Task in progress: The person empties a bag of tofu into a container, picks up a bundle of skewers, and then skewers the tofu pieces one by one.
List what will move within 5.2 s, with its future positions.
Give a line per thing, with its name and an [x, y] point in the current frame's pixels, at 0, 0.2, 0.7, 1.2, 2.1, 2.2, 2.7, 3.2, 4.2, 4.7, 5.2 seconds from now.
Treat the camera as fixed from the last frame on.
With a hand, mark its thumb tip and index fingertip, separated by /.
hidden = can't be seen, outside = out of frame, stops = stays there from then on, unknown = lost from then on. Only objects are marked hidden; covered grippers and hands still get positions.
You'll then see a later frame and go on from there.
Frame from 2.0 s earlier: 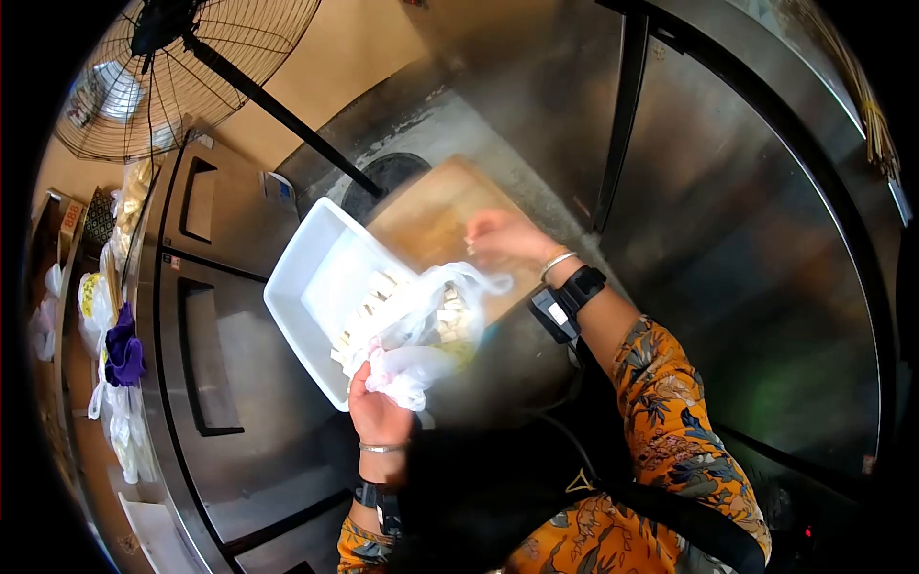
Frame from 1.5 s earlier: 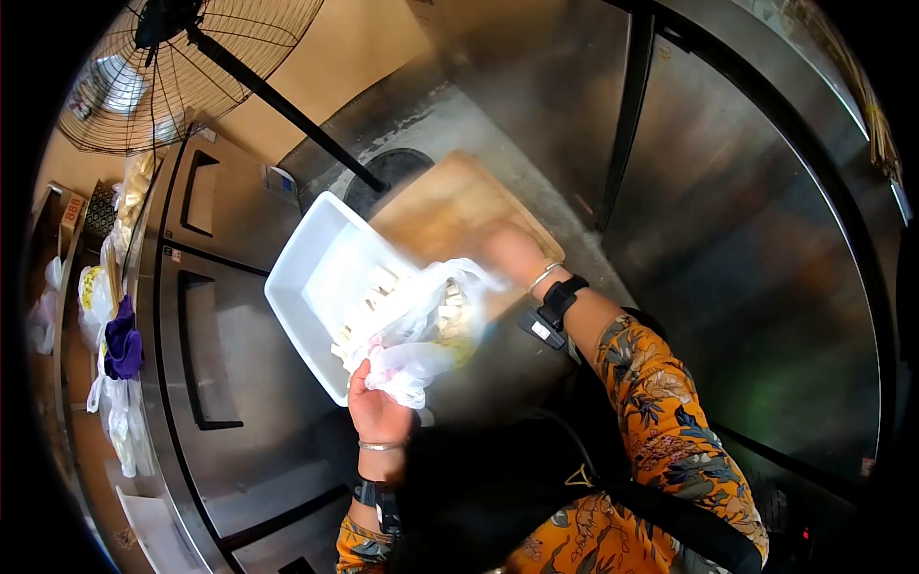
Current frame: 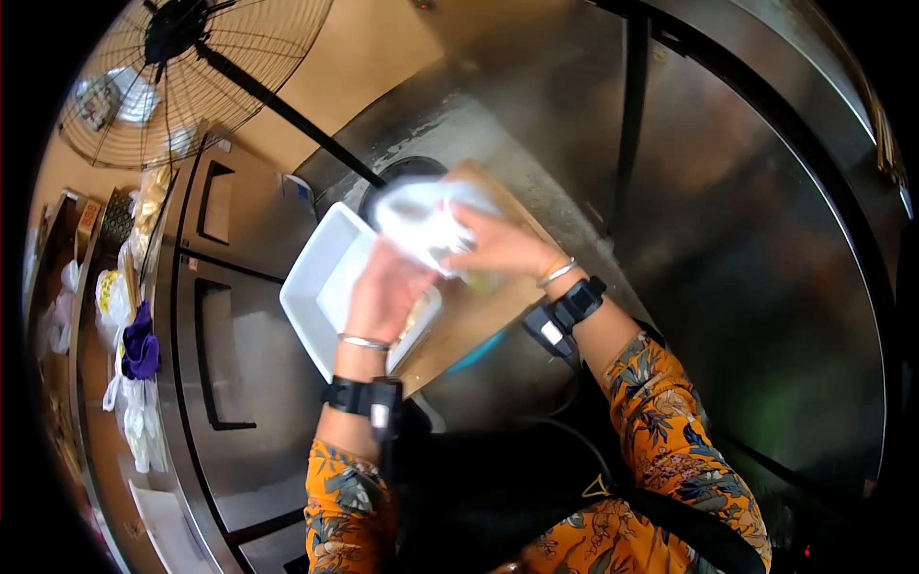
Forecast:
white plastic tofu bag: [428, 225] [455, 241] [454, 254] [414, 277] [391, 393] [380, 394] [128, 357] [144, 455] stops
white plastic tub: [342, 291] [342, 291] [353, 305] [346, 308] [370, 298] stops
bundle of bamboo skewers: hidden hidden [132, 286] [132, 286] [132, 286] [132, 286] [132, 286] [132, 286] [143, 291] [150, 272] [153, 265]
left hand: [394, 247]/[405, 230] [404, 309]/[392, 279] [344, 373]/[331, 365] [329, 375]/[303, 368] [354, 390]/[361, 367] [341, 394]/[354, 375] [292, 422]/[286, 401] [311, 418]/[309, 406] [293, 432]/[291, 418] [292, 435]/[297, 418] [306, 429]/[307, 413]
right hand: [446, 251]/[435, 211] [476, 277]/[476, 262] [482, 298]/[483, 257] [452, 244]/[456, 229] [427, 428]/[420, 384] [399, 434]/[400, 374] [130, 390]/[128, 362] [140, 370]/[124, 334] [140, 337]/[130, 321] [134, 302]/[133, 293] [150, 293]/[150, 292]

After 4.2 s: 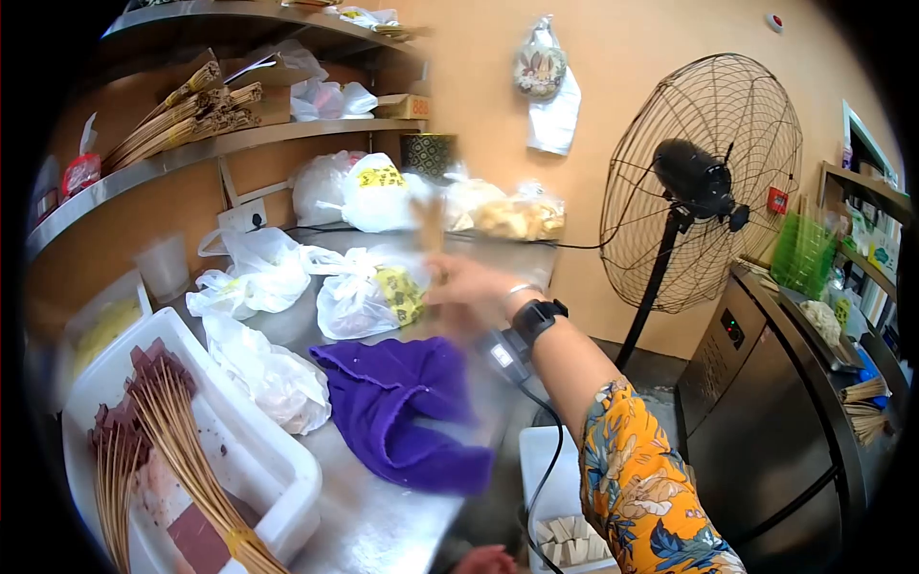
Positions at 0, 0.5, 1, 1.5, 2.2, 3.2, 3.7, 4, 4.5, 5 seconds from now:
bundle of bamboo skewers: [432, 251] [457, 253] [453, 248] [554, 331] [487, 276] [629, 538] [623, 546] [638, 554] outside outside
bundle of bamboo skewers: hidden hidden hidden hidden hidden [764, 467] [711, 468] [669, 505] stops
left hand: [493, 563]/[499, 550] [481, 561]/[497, 551] [475, 558]/[493, 549] [492, 560]/[498, 547] [502, 537]/[504, 527] [670, 573]/outside [654, 565]/[652, 567] [662, 567]/[660, 573] outside/[640, 570] outside/[625, 563]
right hand: [430, 296]/[429, 263] [472, 272]/[473, 262] [468, 282]/[462, 277] [576, 416]/[575, 407] [531, 331]/[531, 303] [728, 560]/[735, 552] [680, 550]/[683, 541] [682, 559]/[685, 545] outside/[700, 568] outside

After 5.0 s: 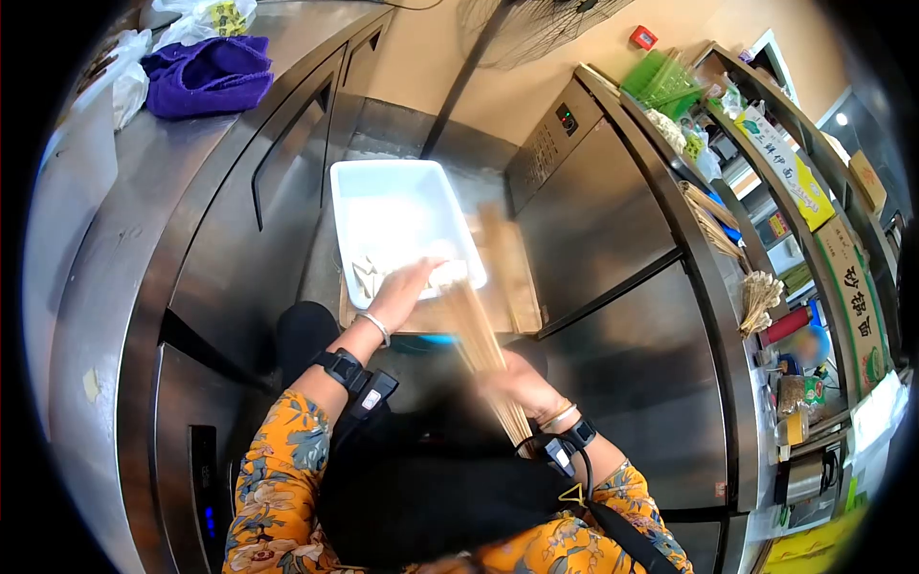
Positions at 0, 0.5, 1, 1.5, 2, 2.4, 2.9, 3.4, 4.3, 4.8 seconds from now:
white plastic tub: [402, 232] [400, 235] [419, 246] [409, 241] stops
bundle of bamboo skewers: [485, 359] [497, 350] [489, 342] [493, 321] [540, 303] [531, 309] [536, 313] [531, 312] [516, 320] [519, 318]
white tofu piece: hidden hidden hidden hidden hidden [456, 267] [472, 270] [462, 251] [450, 230] [458, 229]
left hand: [435, 269]/[446, 266] [398, 305]/[410, 297] [410, 297]/[409, 281] [484, 222]/[482, 213] [455, 264]/[445, 257] [454, 272]/[455, 262] [473, 275]/[476, 267] [462, 244]/[463, 247] [451, 217]/[448, 213] [459, 221]/[453, 210]
right hand: [477, 378]/[471, 375] [489, 338]/[477, 345] [479, 339]/[471, 335] [481, 315]/[469, 304] [538, 271]/[532, 266] [526, 274]/[520, 269] [530, 281]/[523, 278] [525, 285]/[515, 281] [504, 298]/[496, 304] [505, 296]/[500, 304]

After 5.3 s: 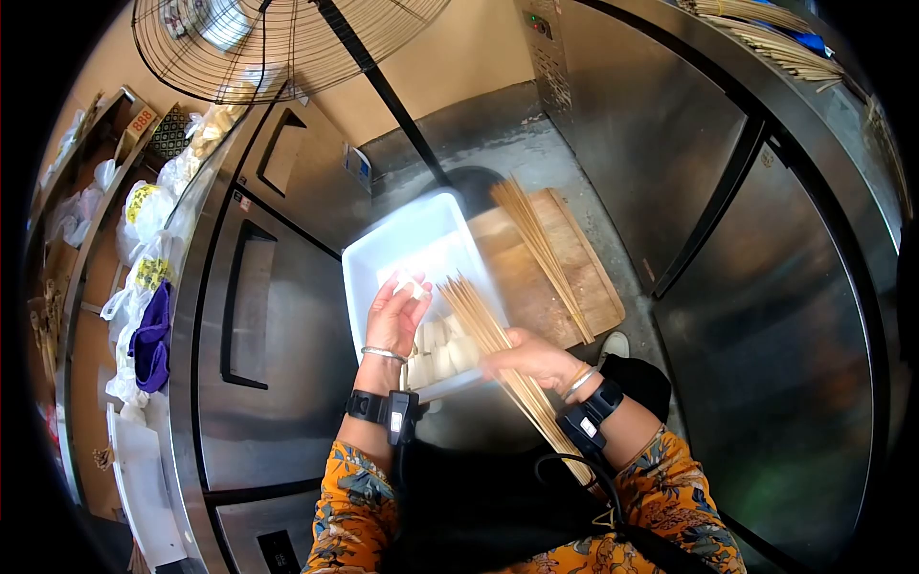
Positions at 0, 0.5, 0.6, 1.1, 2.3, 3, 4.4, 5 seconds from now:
bundle of bamboo skewers: [517, 377] [517, 377] [517, 377] [518, 378] [519, 375] [544, 356] [525, 366] [524, 368]
white tofu piece: [416, 290] [416, 290] [416, 290] [430, 297] [449, 308] hidden hidden hidden
white tofu piece: hidden hidden hidden hidden hidden [483, 312] [412, 278] [410, 277]
left hand: [407, 287]/[405, 269] [408, 284]/[406, 269] [407, 285]/[404, 270] [421, 290]/[418, 274] [439, 298]/[442, 286] [488, 320]/[480, 309] [412, 276]/[411, 263] [411, 278]/[410, 267]
right hand: [481, 358]/[483, 372] [485, 366]/[479, 361] [484, 366]/[478, 361] [482, 367]/[477, 361] [487, 356]/[489, 364] [521, 325]/[511, 310] [492, 359]/[485, 335] [491, 359]/[484, 339]

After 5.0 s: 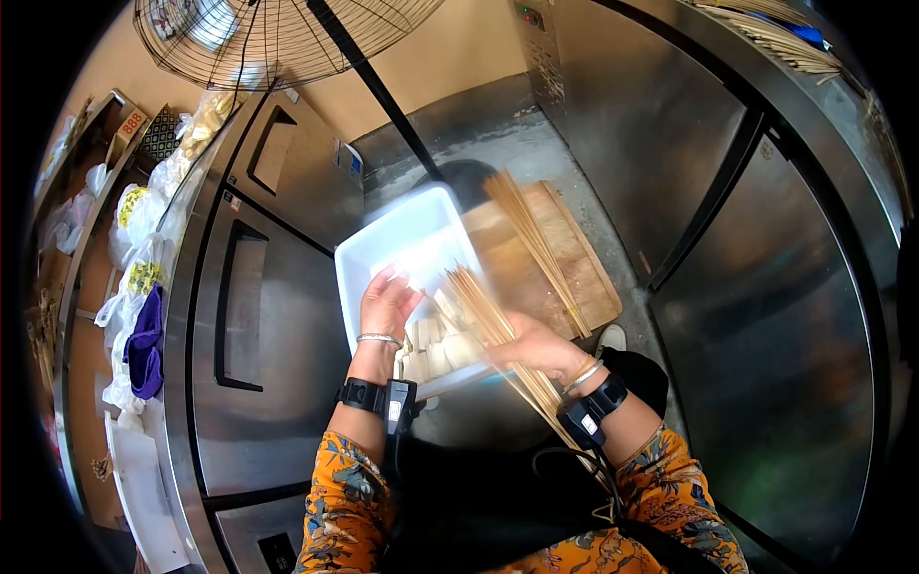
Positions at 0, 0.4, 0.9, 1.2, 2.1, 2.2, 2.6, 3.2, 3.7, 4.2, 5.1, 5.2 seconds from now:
white tofu piece: [402, 274] [418, 285] [431, 292] [445, 297] hidden hidden hidden hidden hidden hidden hidden hidden
white tofu piece: hidden hidden hidden hidden [440, 309] [414, 299] [416, 290] [403, 289] [400, 282] [410, 283] [431, 290] [436, 293]
left hand: [404, 275]/[402, 263] [411, 281]/[409, 268] [422, 280]/[425, 273] [434, 282]/[437, 276] [431, 298]/[428, 290] [411, 294]/[410, 283] [403, 285]/[404, 273] [411, 291]/[405, 277] [401, 285]/[398, 269] [399, 279]/[400, 270] [419, 284]/[422, 274] [425, 285]/[428, 276]
right hand: [486, 356]/[478, 335] [486, 357]/[476, 332] [488, 355]/[479, 330] [492, 348]/[483, 326] [506, 336]/[498, 314] [499, 342]/[492, 318] [487, 355]/[482, 323] [491, 347]/[485, 319] [486, 351]/[478, 322] stops

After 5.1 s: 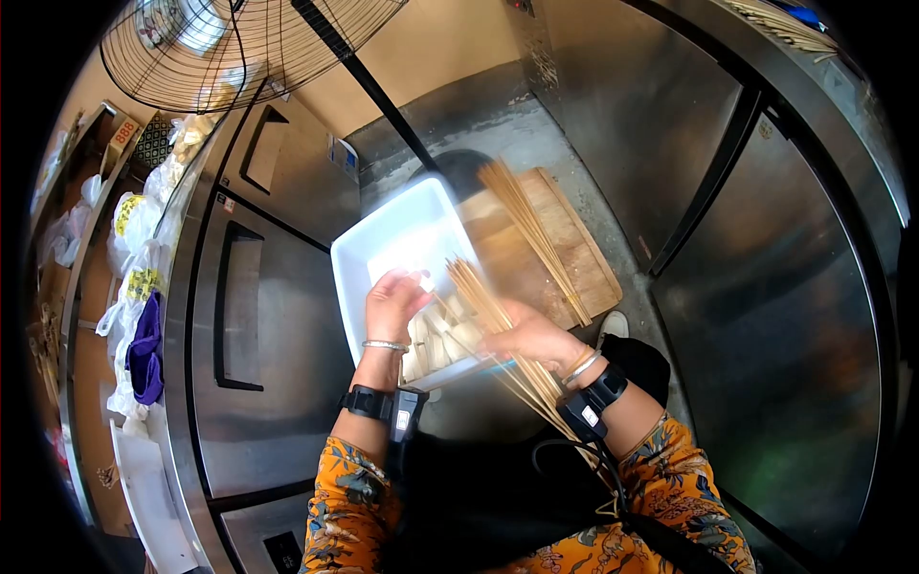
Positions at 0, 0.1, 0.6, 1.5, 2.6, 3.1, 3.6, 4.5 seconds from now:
bundle of bamboo skewers: [520, 359] [522, 357] [537, 348] [537, 340] [519, 360] [517, 358] [518, 357] [527, 355]
white tofu piece: hidden hidden hidden hidden [419, 277] [419, 276] [426, 280] [441, 294]
left hand: [414, 276]/[417, 267] [420, 278]/[422, 269] [430, 306]/[433, 307] [430, 299]/[421, 301] [407, 267]/[410, 257] [406, 265]/[408, 255] [413, 271]/[417, 262] [428, 295]/[426, 286]
right hand: [481, 346]/[471, 317] [481, 343]/[473, 318] [497, 315]/[497, 297] [503, 309]/[499, 292] [477, 341]/[471, 319] [474, 342]/[469, 322] [475, 341]/[471, 321] [490, 327]/[484, 306]

